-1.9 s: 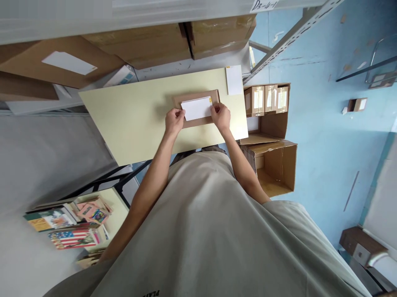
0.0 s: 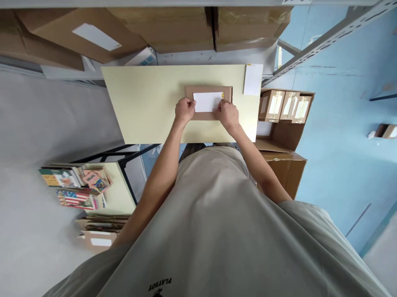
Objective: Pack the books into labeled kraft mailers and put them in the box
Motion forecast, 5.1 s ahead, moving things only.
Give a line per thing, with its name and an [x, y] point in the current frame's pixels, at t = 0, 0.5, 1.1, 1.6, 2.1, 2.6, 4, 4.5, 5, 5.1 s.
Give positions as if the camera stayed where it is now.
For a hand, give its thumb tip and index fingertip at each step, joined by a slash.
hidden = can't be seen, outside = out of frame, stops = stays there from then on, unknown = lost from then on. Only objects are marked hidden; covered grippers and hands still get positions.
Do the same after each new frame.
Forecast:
kraft cardboard mailer: [208, 102] [208, 102] [208, 102] [208, 102] [209, 105] [255, 125] hidden [265, 108] [265, 102] [268, 99]
white shipping label: [208, 101] [208, 101] [211, 100] [211, 101] [211, 102] [252, 112] hidden hidden hidden hidden
left hand: [194, 101]/[194, 104] [194, 101]/[194, 103] [198, 100]/[199, 102] [204, 110]/[194, 102] [193, 114]/[188, 112] [233, 130]/[225, 119] [262, 113]/[265, 100] [265, 102]/[268, 97] [268, 96]/[268, 86] [270, 96]/[270, 85]
right hand: [212, 106]/[216, 106] [206, 102]/[211, 103] [202, 100]/[206, 102] [198, 89]/[207, 98] [231, 109]/[237, 108] [270, 133]/[264, 127] unknown

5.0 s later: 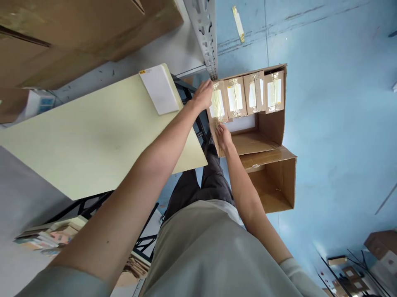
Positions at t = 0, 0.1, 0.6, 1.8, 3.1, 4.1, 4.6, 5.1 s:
kraft cardboard mailer: [216, 103] [217, 101] [209, 127] stops
green and yellow book: [32, 246] [32, 246] [32, 246] [32, 246] [23, 246] [84, 285] [107, 264] [82, 281]
left hand: [220, 93]/[217, 77] [220, 94]/[217, 78] [173, 166]/[175, 153] [65, 287]/[65, 280] [47, 243]/[46, 239] [95, 291]/[100, 282] [116, 272]/[117, 267] [74, 296]/[89, 282]
right hand: [219, 124]/[217, 122] [217, 125]/[216, 123] [189, 175]/[193, 155] outside/[55, 278] [14, 259]/[28, 245] outside/[80, 280] [105, 264]/[102, 262] [75, 284]/[81, 271]

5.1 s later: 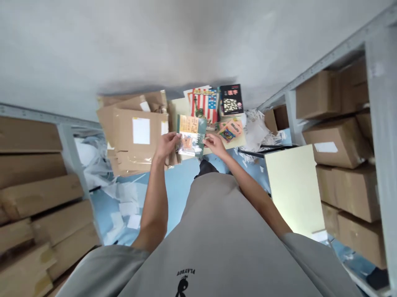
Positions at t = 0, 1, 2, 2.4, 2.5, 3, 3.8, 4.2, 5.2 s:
green and yellow book: [190, 135] [339, 200] [360, 205] [374, 207] [361, 206] [357, 204] [357, 203] [351, 209] [358, 212]
left hand: [185, 134]/[182, 138] [337, 200]/[320, 191] [366, 211]/[348, 194] [360, 222]/[354, 207] [359, 216]/[352, 199] [363, 207]/[341, 192] [364, 200]/[348, 185] [380, 230]/[357, 213] [373, 206]/[360, 202]
right hand: [200, 140]/[203, 138] [341, 208]/[328, 201] [375, 217]/[361, 205] [367, 216]/[356, 204] [371, 218]/[354, 205] [376, 220]/[355, 203] [379, 221]/[359, 206] [361, 212]/[343, 201] [382, 232]/[382, 230]

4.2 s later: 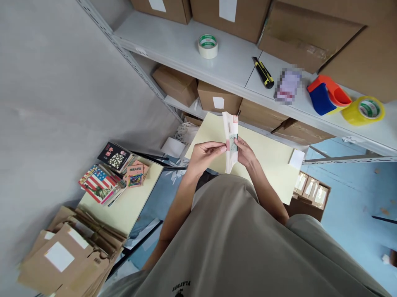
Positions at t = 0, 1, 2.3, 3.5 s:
green and yellow book: [231, 142] [227, 142] [220, 134] [212, 127]
left hand: [228, 148]/[226, 145] [210, 135]/[210, 139] [216, 140]/[209, 140] [187, 140]/[186, 144]
right hand: [233, 139]/[230, 138] [239, 144]/[238, 142] [231, 144]/[231, 138] [218, 132]/[221, 131]

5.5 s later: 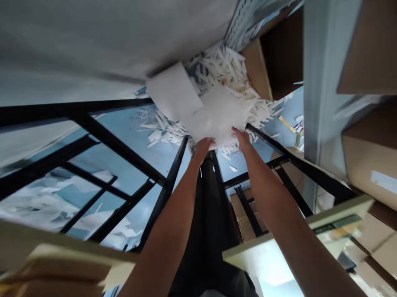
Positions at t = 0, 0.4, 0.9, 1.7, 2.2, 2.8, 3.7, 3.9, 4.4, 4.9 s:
green and yellow book: [338, 228] [338, 228] [338, 228] [338, 228] [338, 228] [338, 228] [338, 228] [338, 228] [311, 216] outside
white foam wrapping sheet: [217, 116] [222, 148] hidden hidden outside outside [324, 286] [323, 284] [314, 268] [318, 275]
left hand: [213, 141]/[212, 141] [209, 156]/[205, 156] unknown
right hand: [230, 127]/[232, 130] [231, 136]/[238, 136] unknown

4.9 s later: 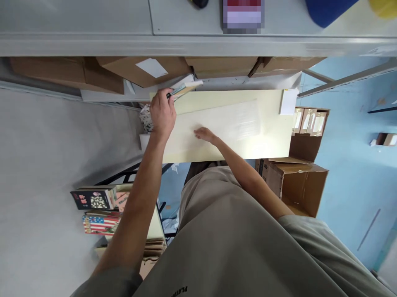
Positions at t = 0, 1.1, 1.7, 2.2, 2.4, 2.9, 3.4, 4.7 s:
green and yellow book: [183, 91] [229, 121] [229, 121] [229, 120] [229, 120] [231, 120] [230, 120] [212, 127]
white foam wrapping sheet: [212, 126] [203, 127] [202, 127] [198, 127] [198, 127] [196, 126] [193, 125] [189, 130]
left hand: [173, 95]/[170, 93] [219, 115]/[216, 118] [218, 118]/[217, 118] [226, 121]/[218, 120] [231, 121]/[219, 119] [230, 121]/[225, 124] [240, 131]/[233, 130] [203, 145]/[205, 146]
right hand: [192, 129]/[194, 134] [246, 122]/[244, 122] [248, 121]/[247, 123] [230, 126]/[230, 128] [233, 128]/[231, 129] [235, 114]/[238, 115] [233, 110]/[234, 109] [206, 114]/[203, 110]

